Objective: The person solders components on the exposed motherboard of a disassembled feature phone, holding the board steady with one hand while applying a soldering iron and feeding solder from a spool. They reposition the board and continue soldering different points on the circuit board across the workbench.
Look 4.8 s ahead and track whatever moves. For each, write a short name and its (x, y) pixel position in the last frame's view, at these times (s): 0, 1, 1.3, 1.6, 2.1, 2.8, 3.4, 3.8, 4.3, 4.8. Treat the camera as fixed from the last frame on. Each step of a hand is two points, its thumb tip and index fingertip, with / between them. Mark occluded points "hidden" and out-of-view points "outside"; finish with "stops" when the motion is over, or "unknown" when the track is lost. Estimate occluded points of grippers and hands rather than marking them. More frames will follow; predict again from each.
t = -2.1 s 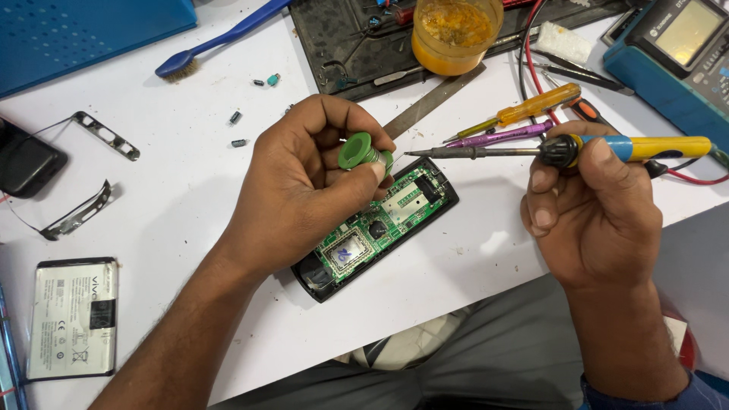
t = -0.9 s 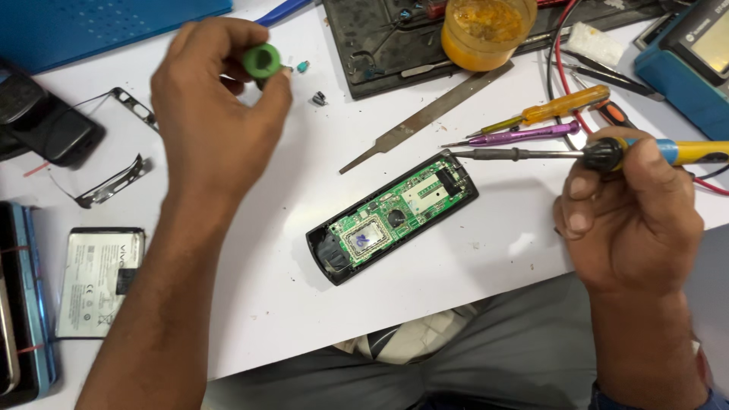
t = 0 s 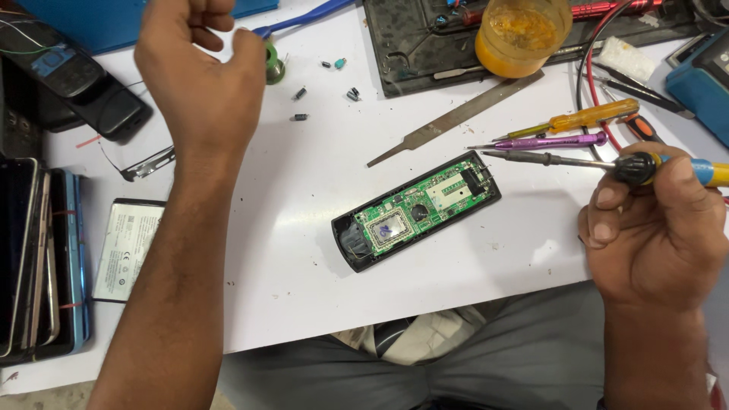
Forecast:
soldering iron with blue and yellow handle: (634, 169) (648, 176) (671, 198) (663, 222) (630, 249) (616, 259) (613, 259) (627, 260) (612, 262) (615, 257)
left hand: (242, 42)/(234, 19) (390, 183)/(389, 170) (389, 201)/(396, 182) (390, 204)/(397, 184) (403, 204)/(401, 181) (388, 224)/(401, 189) stops
right hand: (687, 174)/(635, 183) (701, 184)/(649, 190) (722, 216)/(671, 209) (705, 235)/(663, 221) (659, 261)/(646, 219) (630, 277)/(633, 236) (628, 280)/(629, 235) (645, 275)/(648, 228) (631, 283)/(632, 233) (630, 270)/(634, 233)

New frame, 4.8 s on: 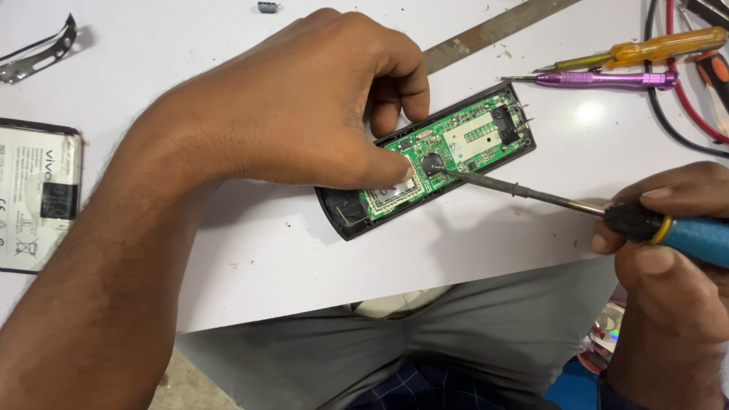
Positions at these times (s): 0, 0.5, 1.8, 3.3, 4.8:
soldering iron with blue and yellow handle: (633, 221) (640, 219) (667, 223) (659, 233) (662, 219)
left hand: (387, 176)/(399, 126) (388, 177)/(400, 125) (386, 194)/(413, 136) (384, 194)/(415, 134) (383, 191)/(408, 138)
right hand: (648, 236)/(660, 196) (664, 232)/(667, 186) (676, 246)/(676, 218) (651, 246)/(643, 218) (679, 244)/(675, 193)

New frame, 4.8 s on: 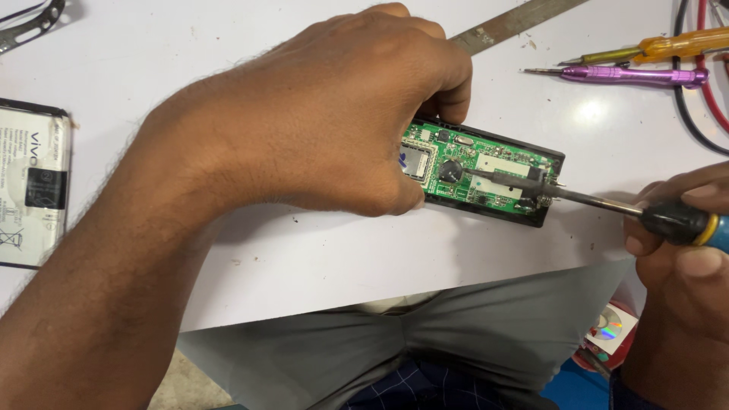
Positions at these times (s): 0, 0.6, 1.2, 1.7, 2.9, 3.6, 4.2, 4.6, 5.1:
soldering iron with blue and yellow handle: (677, 222) (705, 214) (652, 237) (652, 241) (706, 230) (653, 246) (640, 240) (654, 249) (647, 242)
opened feature phone with green motherboard: (448, 170) (449, 163) (452, 155) (454, 154) (452, 161) (447, 174) stops
left hand: (393, 185)/(421, 131) (406, 196)/(410, 122) (432, 220)/(398, 124) (431, 222)/(395, 128) (411, 195)/(419, 121) (397, 180)/(434, 127) stops
right hand: (694, 248)/(691, 196) (691, 224)/(665, 226) (649, 265)/(678, 208) (651, 271)/(674, 214) (645, 241)/(639, 230) (661, 278)/(671, 217) (650, 269)/(671, 219) (655, 279)/(674, 222) (652, 275)/(670, 220)

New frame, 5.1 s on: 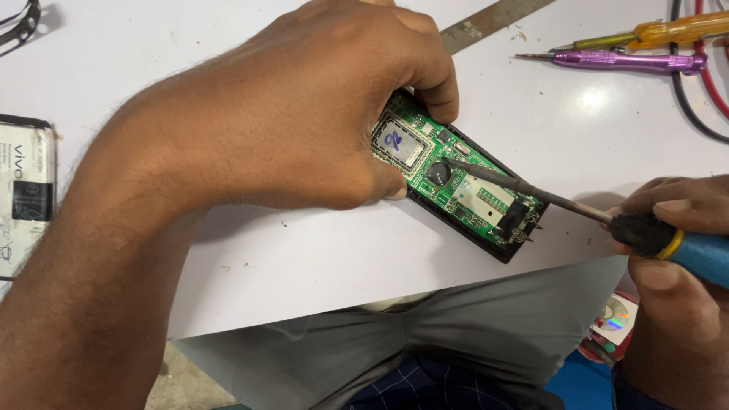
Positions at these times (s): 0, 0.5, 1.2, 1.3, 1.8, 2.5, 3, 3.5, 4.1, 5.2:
soldering iron with blue and yellow handle: (644, 233) (651, 239) (641, 234) (634, 231) (690, 230) (638, 233) (642, 236) (661, 250) (649, 250) (647, 248)
opened feature phone with green motherboard: (439, 172) (436, 173) (438, 173) (438, 173) (445, 156) stops
left hand: (388, 179)/(423, 120) (385, 182)/(421, 120) (385, 180)/(421, 118) (384, 181)/(421, 118) (406, 202)/(385, 112) (432, 228)/(373, 148) (428, 222)/(371, 149) (426, 223)/(376, 148) (432, 225)/(381, 150) (431, 226)/(380, 150)
right hand: (649, 267)/(665, 211) (657, 270)/(673, 221) (647, 264)/(663, 207) (641, 259)/(660, 208) (656, 266)/(671, 217) (635, 264)/(667, 217) (642, 264)/(665, 219) (659, 284)/(672, 222) (650, 275)/(671, 220) (650, 280)/(669, 211)

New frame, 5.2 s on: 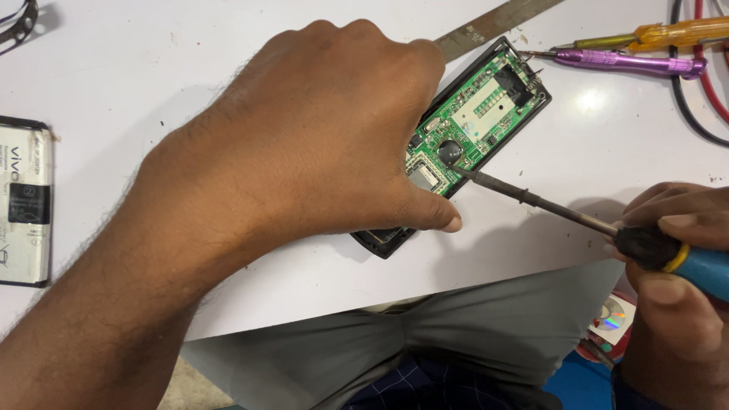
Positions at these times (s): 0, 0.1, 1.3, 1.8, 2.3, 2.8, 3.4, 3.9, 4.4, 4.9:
soldering iron with blue and yellow handle: (648, 247) (647, 247) (643, 247) (643, 248) (643, 246) (633, 243) (640, 248) (645, 247) (647, 246) (657, 250)
right hand: (651, 279)/(670, 210) (649, 280)/(668, 214) (652, 269)/(667, 222) (646, 277)/(665, 228) (650, 274)/(663, 209) (632, 271)/(659, 223) (645, 276)/(658, 229) (654, 264)/(667, 208) (658, 273)/(671, 210) (648, 273)/(670, 212)

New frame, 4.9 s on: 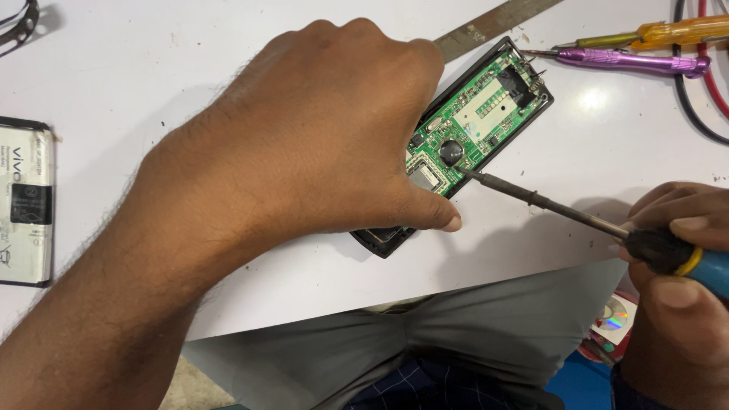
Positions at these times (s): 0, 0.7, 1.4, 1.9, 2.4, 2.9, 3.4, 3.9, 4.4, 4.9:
soldering iron with blue and yellow handle: (660, 249) (649, 248) (698, 232) (690, 232) (686, 232) (661, 255) (639, 252) (637, 250) (639, 250) (631, 248)
opened feature phone with green motherboard: (450, 150) (450, 150) (449, 149) (437, 148) (423, 159) stops
left hand: (433, 225)/(384, 148) (435, 226)/(384, 149) (448, 222)/(443, 49) (453, 207)/(460, 9) (420, 95)/(367, 64) (421, 116)/(352, 73) stops
right hand: (650, 273)/(672, 211) (662, 280)/(678, 218) (665, 235)/(658, 226) (660, 241)/(655, 239) (650, 232)/(648, 235) (648, 282)/(672, 233) (647, 291)/(669, 214) (637, 287)/(655, 224) (652, 288)/(670, 221) (637, 285)/(661, 230)

